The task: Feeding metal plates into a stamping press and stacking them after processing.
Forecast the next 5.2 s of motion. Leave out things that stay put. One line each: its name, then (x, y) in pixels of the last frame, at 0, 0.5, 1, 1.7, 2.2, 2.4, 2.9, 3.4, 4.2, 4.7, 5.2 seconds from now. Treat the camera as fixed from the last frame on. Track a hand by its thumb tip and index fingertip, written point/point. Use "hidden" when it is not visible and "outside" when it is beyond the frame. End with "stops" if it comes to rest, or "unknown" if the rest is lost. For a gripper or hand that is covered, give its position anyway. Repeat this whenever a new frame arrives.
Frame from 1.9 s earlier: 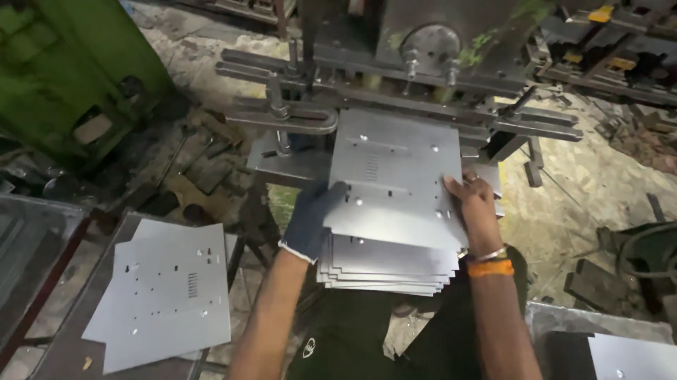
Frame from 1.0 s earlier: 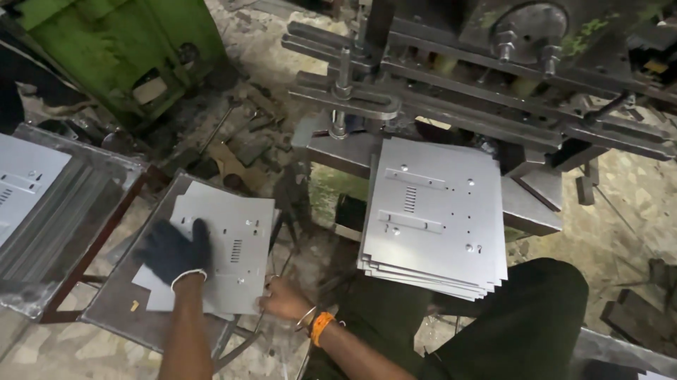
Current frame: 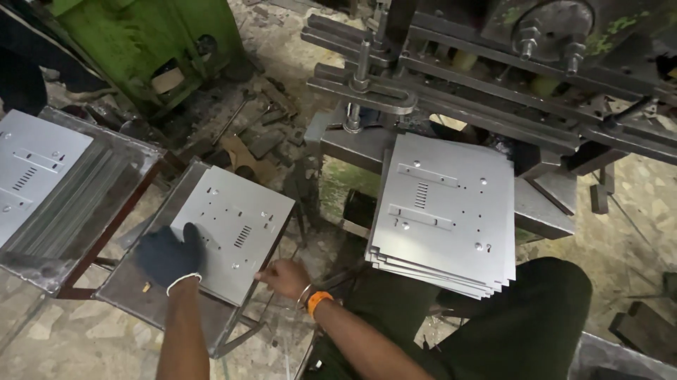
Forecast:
perforated grey metal plate: (225, 232) (232, 228) (237, 225) (356, 205) (465, 197) (484, 169) (471, 152) (470, 158) (473, 209) (484, 166) (467, 157)
left hand: (190, 225)/(167, 234) (185, 220)/(167, 236) (181, 212)/(168, 227) (293, 225)/(302, 220) (418, 197)/(421, 196) (438, 166)/(441, 166) (415, 150)/(420, 141) (424, 137)/(427, 137) (449, 215)/(457, 190) (443, 159)/(448, 154) (419, 138)/(421, 136)
right hand: (256, 278)/(268, 281) (267, 269)/(265, 274) (270, 263)/(272, 269) (414, 233)/(424, 245) (530, 226)/(528, 213) (551, 198)/(548, 184) (538, 173)/(542, 173) (534, 176)/(530, 178) (458, 207)/(482, 155) (554, 185)/(546, 180) (537, 168)/(530, 164)

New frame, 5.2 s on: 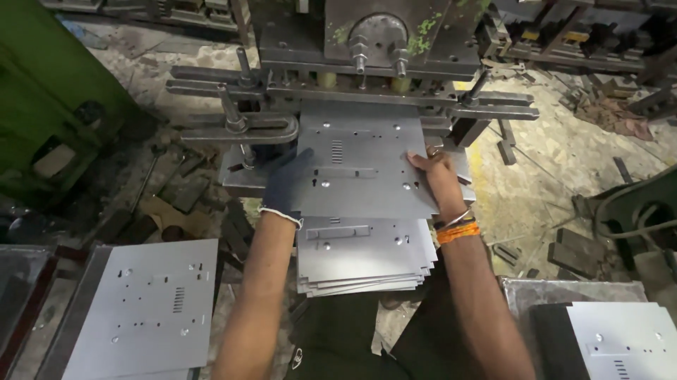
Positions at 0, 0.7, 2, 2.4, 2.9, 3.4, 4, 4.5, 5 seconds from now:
perforated grey metal plate: (363, 157) (361, 158) (363, 210) stops
perforated grey metal plate: (149, 306) (149, 306) (145, 299) (163, 295) (158, 286) (219, 225) (369, 168) (361, 153) (361, 153)
left hand: (310, 154)/(313, 151) (307, 151)/(309, 144) (129, 297)/(70, 316) (99, 297)/(93, 328) (79, 288)/(76, 312) (166, 248)/(176, 245) (323, 174)/(327, 166) (307, 150)/(314, 145) (308, 148)/(311, 146)
right hand: (411, 155)/(406, 152) (407, 153)/(407, 148) (210, 321)/(208, 316) (214, 317)/(211, 308) (208, 316)/(206, 300) (274, 243)/(273, 234) (426, 175)/(422, 169) (413, 155)/(410, 156) (413, 152)/(411, 155)

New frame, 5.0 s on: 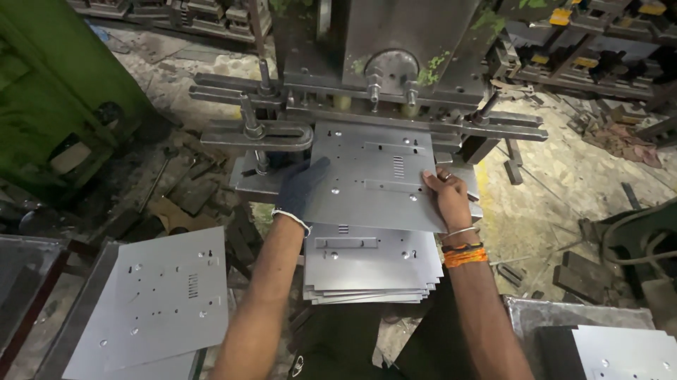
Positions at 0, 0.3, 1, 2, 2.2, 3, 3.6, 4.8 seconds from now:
perforated grey metal plate: (373, 171) (376, 176) (385, 242) (377, 178) (382, 175) (367, 242) stops
perforated grey metal plate: (166, 296) (166, 296) (166, 296) (166, 296) (166, 296) (169, 296) (174, 293) (379, 171)
left hand: (323, 164)/(326, 162) (324, 164)/(330, 162) (344, 246)/(356, 228) (326, 168)/(329, 169) (327, 165)/(331, 162) (173, 240)/(151, 236) (151, 304)/(114, 314) (332, 158)/(336, 155)
right hand: (426, 173)/(423, 177) (416, 174)/(420, 172) (370, 227)/(387, 173) (421, 180)/(426, 188) (423, 176)/(423, 174) (246, 281)/(238, 263) (228, 312)/(229, 312) (436, 178)/(432, 175)

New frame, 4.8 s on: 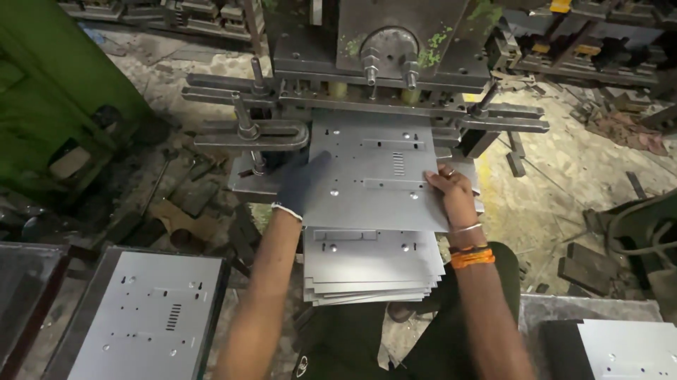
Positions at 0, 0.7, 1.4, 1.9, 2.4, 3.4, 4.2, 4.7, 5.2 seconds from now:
perforated grey metal plate: (373, 169) (371, 171) (369, 225) (386, 214) (379, 169) (372, 221) stops
perforated grey metal plate: (148, 318) (148, 318) (148, 318) (148, 318) (148, 318) (148, 318) (149, 326) (180, 306) (349, 225)
left hand: (325, 157)/(329, 154) (323, 155)/(323, 152) (320, 202)/(332, 189) (341, 230)/(345, 217) (329, 168)/(335, 166) (253, 199)/(249, 194) (132, 321)/(86, 334) (147, 309)/(126, 325) (302, 246)/(310, 229)
right hand: (430, 174)/(426, 171) (425, 173)/(421, 170) (391, 202)/(388, 159) (411, 205)/(452, 166) (429, 165)/(425, 166) (428, 187)/(441, 169) (233, 334)/(237, 326) (226, 316)/(223, 308) (405, 238)/(411, 218)

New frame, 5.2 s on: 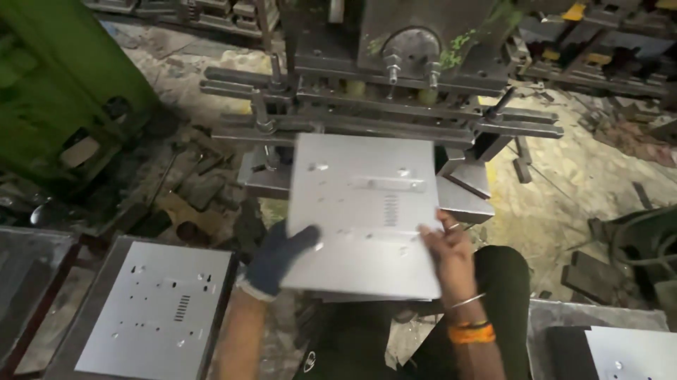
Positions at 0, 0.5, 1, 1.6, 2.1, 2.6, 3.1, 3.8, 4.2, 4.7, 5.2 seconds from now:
perforated grey metal plate: (364, 213) (398, 164) (397, 164) (394, 200) (407, 217) (403, 165) (390, 169) (385, 213) stops
perforated grey metal plate: (159, 309) (159, 309) (159, 309) (159, 309) (159, 309) (159, 309) (159, 309) (159, 309) (172, 292) (173, 296) (183, 294)
left hand: (315, 233)/(322, 217) (353, 163)/(355, 162) (347, 159)/(350, 161) (319, 181)/(354, 178) (371, 225)/(379, 209) (354, 158)/(360, 153) (339, 157)/(343, 156) (254, 196)/(253, 191) (151, 269)/(120, 276) (157, 304)/(107, 322) (115, 291)/(121, 320)
right hand: (417, 230)/(424, 211) (452, 177)/(448, 170) (449, 174)/(445, 169) (436, 194)/(450, 166) (401, 214)/(415, 170) (458, 168)/(451, 160) (444, 168)/(444, 170) (421, 181)/(427, 165) (230, 296)/(229, 290) (238, 321)/(235, 321) (230, 317)/(229, 313)

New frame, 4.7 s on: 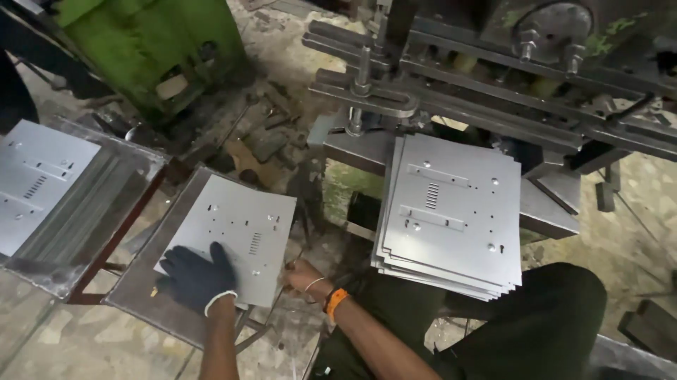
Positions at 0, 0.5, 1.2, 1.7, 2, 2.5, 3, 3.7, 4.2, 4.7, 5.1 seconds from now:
perforated grey metal plate: (233, 239) (240, 239) (241, 239) (245, 227) (263, 212) (452, 202) (498, 172) (480, 157) (484, 157) (485, 234) (495, 212)
left hand: (217, 243)/(174, 247) (182, 222)/(181, 249) (192, 221)/(182, 244) (185, 198)/(174, 220) (198, 194)/(198, 207) (391, 209)/(385, 174) (446, 162)/(447, 153) (428, 141)/(430, 139) (429, 140)/(432, 139) (409, 163)/(456, 167) (458, 203)/(467, 192)
right hand: (282, 277)/(278, 276) (277, 271)/(275, 267) (279, 271)/(281, 270) (278, 268)/(285, 259) (300, 243)/(298, 229) (500, 230)/(495, 234) (551, 194)/(544, 189) (532, 176)/(537, 193) (538, 174)/(540, 167) (481, 202)/(489, 145) (506, 209)/(544, 167)

